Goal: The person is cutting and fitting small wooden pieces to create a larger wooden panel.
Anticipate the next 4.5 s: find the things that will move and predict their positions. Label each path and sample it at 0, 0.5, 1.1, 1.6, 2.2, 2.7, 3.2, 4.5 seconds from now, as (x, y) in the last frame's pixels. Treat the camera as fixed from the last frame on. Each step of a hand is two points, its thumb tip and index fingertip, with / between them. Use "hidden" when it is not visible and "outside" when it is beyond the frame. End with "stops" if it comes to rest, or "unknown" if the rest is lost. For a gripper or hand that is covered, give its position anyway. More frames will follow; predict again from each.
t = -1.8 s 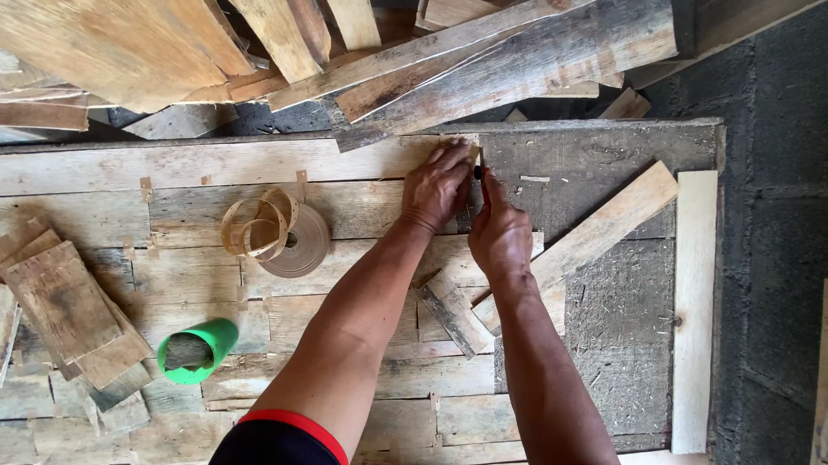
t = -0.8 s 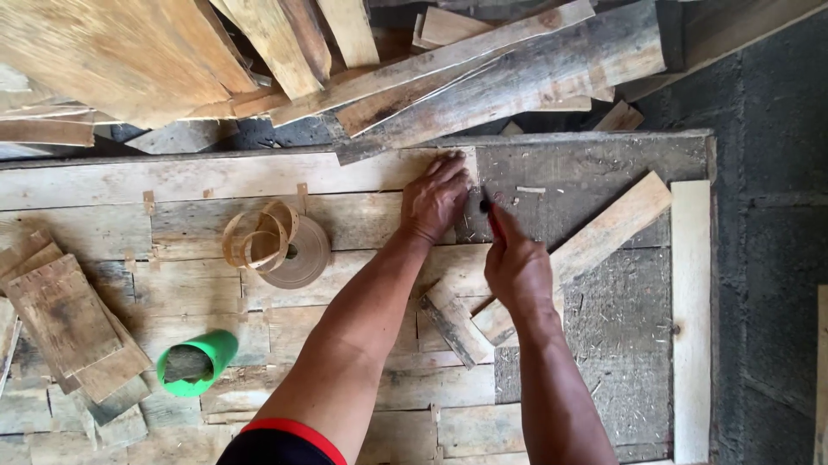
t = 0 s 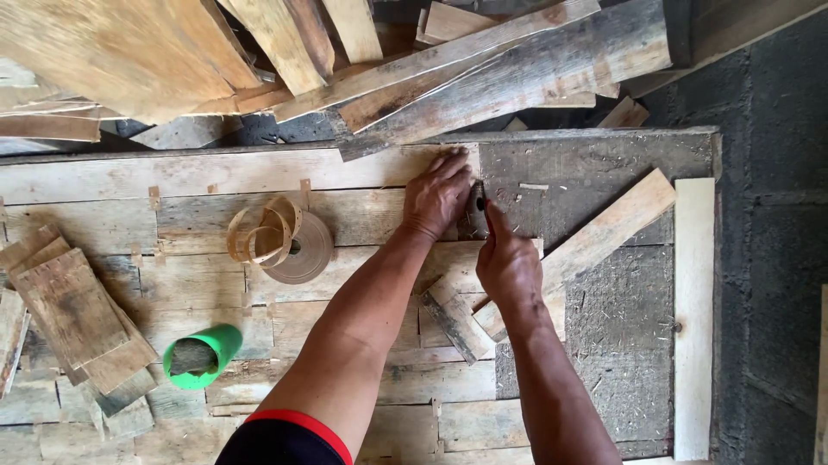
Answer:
red utility knife: (485, 213) (489, 190) (596, 311) (612, 338) stops
tan stained wood strip: (585, 249) (585, 249) (585, 249) (592, 258) (654, 172) (614, 149) (596, 148) (596, 148)
left hand: (465, 180)/(468, 171) (453, 183)/(466, 179) (447, 186)/(479, 166) (449, 195)/(483, 175) (452, 190)/(465, 173) (453, 189)/(478, 162) stops
right hand: (495, 231)/(491, 204) (498, 204)/(495, 173) (594, 327)/(597, 329) (596, 269)/(553, 243) (626, 188)/(612, 155) (597, 156)/(588, 131) (613, 167)/(652, 121) (629, 175)/(679, 131)

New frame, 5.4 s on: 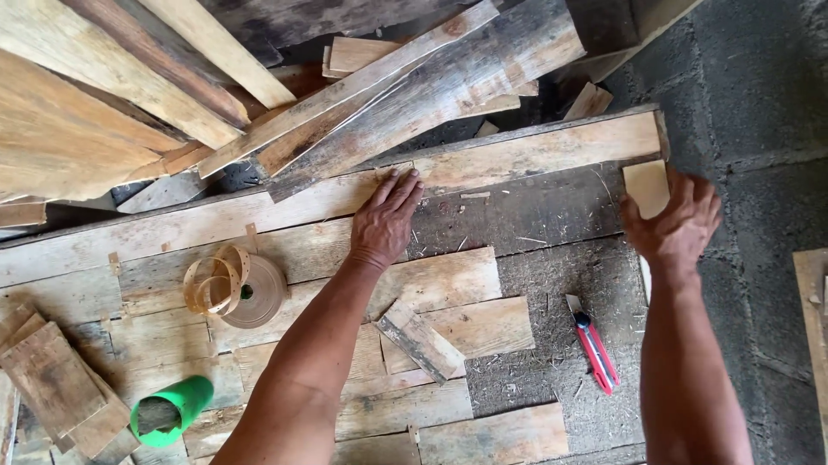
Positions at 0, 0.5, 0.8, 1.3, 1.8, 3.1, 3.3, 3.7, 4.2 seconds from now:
red utility knife: (593, 346) (593, 346) (593, 346) (593, 346) (593, 346) (442, 229) (438, 218) (433, 217) (430, 229)
pale wood strip with a knot: (648, 278) (702, 288) (698, 288) (692, 296) (629, 315) stops
right hand: (628, 201)/(676, 168) (633, 193)/(673, 174) (630, 187)/(681, 170) (633, 200)/(681, 192) (585, 310)/(626, 308) (444, 237)/(449, 209) (448, 230)/(445, 200) (443, 232)/(436, 199) (437, 238)/(429, 214)

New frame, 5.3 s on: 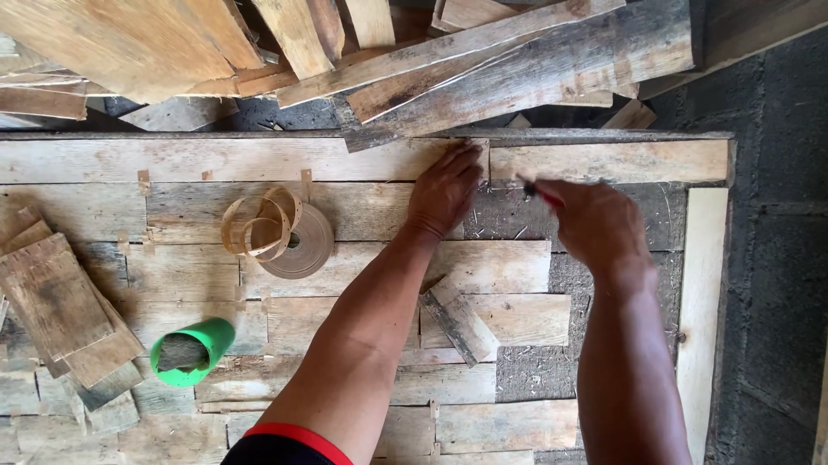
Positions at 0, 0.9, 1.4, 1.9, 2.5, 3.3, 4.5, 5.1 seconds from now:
red utility knife: (547, 198) (520, 149) (516, 145) (531, 209) (532, 211) (495, 194) (506, 209) (494, 197)
tan stained wood strip: (608, 161) (612, 157) (615, 154) (602, 191) (555, 273) stops
right hand: (551, 198)/(531, 183) (517, 199)/(523, 138) (523, 186)/(529, 138) (527, 236)/(520, 203) (524, 236)/(525, 228) (505, 209)/(501, 174) (515, 226)/(508, 195) (503, 206)/(498, 178)

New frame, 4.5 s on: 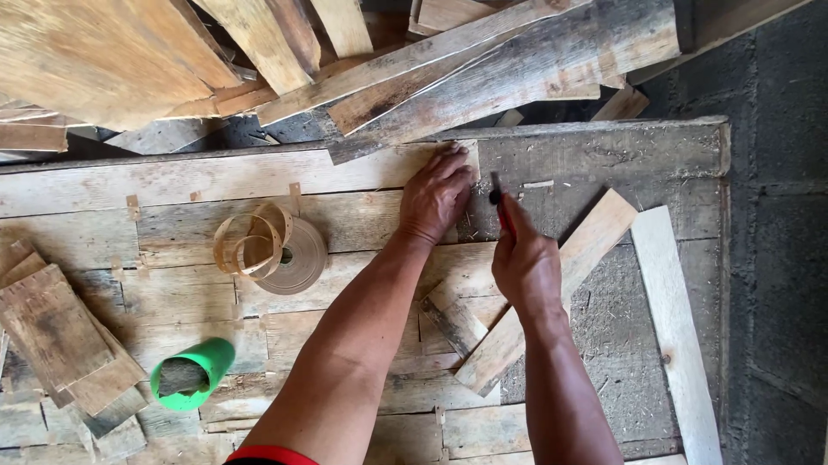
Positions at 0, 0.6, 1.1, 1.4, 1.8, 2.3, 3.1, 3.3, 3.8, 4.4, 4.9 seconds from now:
red utility knife: (502, 214) (490, 203) (504, 214) (486, 193) (486, 200) (484, 218) (485, 200) (480, 208) (490, 196) (488, 222) (485, 199)
right hand: (512, 232)/(504, 200) (498, 211)/(493, 183) (509, 225)/(502, 193) (497, 212)/(496, 179) (489, 218)/(493, 182) (487, 232)/(494, 198) (494, 218)/(495, 184) (490, 225)/(487, 193) (499, 211)/(497, 176) (496, 232)/(492, 205) (490, 212)/(488, 177)

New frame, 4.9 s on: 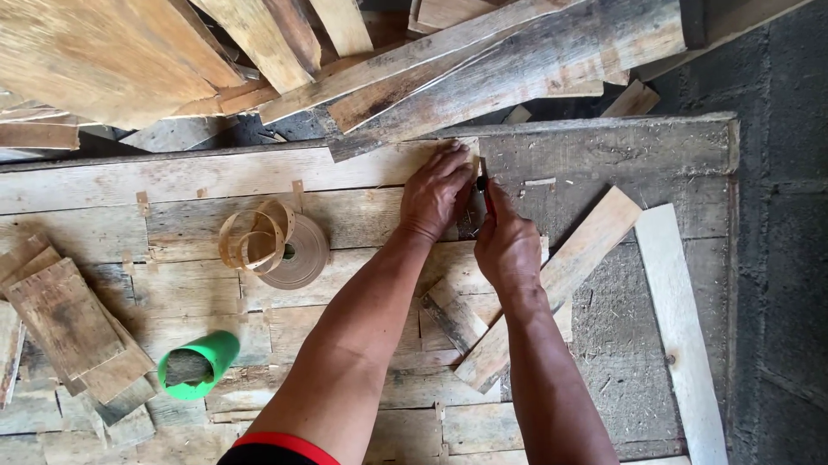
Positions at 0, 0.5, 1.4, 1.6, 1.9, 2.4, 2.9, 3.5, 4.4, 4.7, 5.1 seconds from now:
red utility knife: (488, 199) (523, 256) (608, 346) stops
tan stained wood strip: (551, 287) (551, 287) (557, 302) (557, 304) (593, 239) (614, 174) (621, 158) (618, 149) (609, 146) (607, 143) (631, 131)
left hand: (459, 179)/(468, 167) (463, 179)/(466, 163) (481, 199)/(464, 173) (479, 197)/(466, 165) (470, 189)/(466, 165) (464, 187)/(467, 165) (468, 183)/(468, 154) (468, 186)/(472, 156) (465, 185)/(475, 151) (467, 185)/(477, 150) (469, 181)/(481, 146)
right hand: (495, 212)/(493, 178) (528, 274)/(528, 261) (525, 338)/(498, 325) (530, 345)/(497, 330) (542, 273)/(521, 264) (555, 205)/(547, 160) (556, 184)/(553, 143) (554, 171)/(554, 129) (557, 169)/(551, 132) (553, 177)/(586, 125) (603, 194)/(666, 161)

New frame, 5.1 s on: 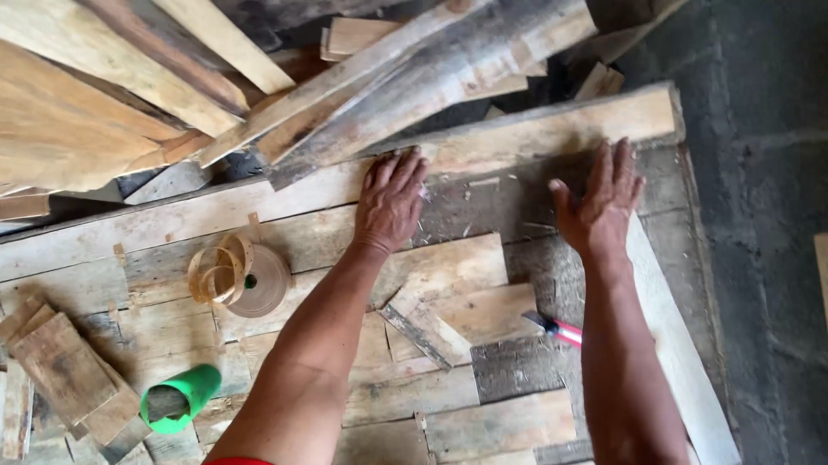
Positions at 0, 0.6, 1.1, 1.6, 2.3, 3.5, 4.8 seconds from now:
pale wood strip with a knot: (677, 342) (681, 317) (709, 287) (706, 281) (714, 267) (700, 252) (700, 252)
left hand: (419, 194)/(423, 159) (423, 187)/(430, 153) (429, 179)/(434, 147) (431, 175)/(437, 143) (439, 160)/(436, 131) (428, 161)/(428, 117) (336, 370)/(298, 338)
right hand: (552, 187)/(609, 145) (650, 321)/(675, 299) (671, 275)/(695, 261) (676, 265)/(694, 253) (652, 362)/(701, 354) (678, 376)/(727, 373) (668, 403)/(735, 388)

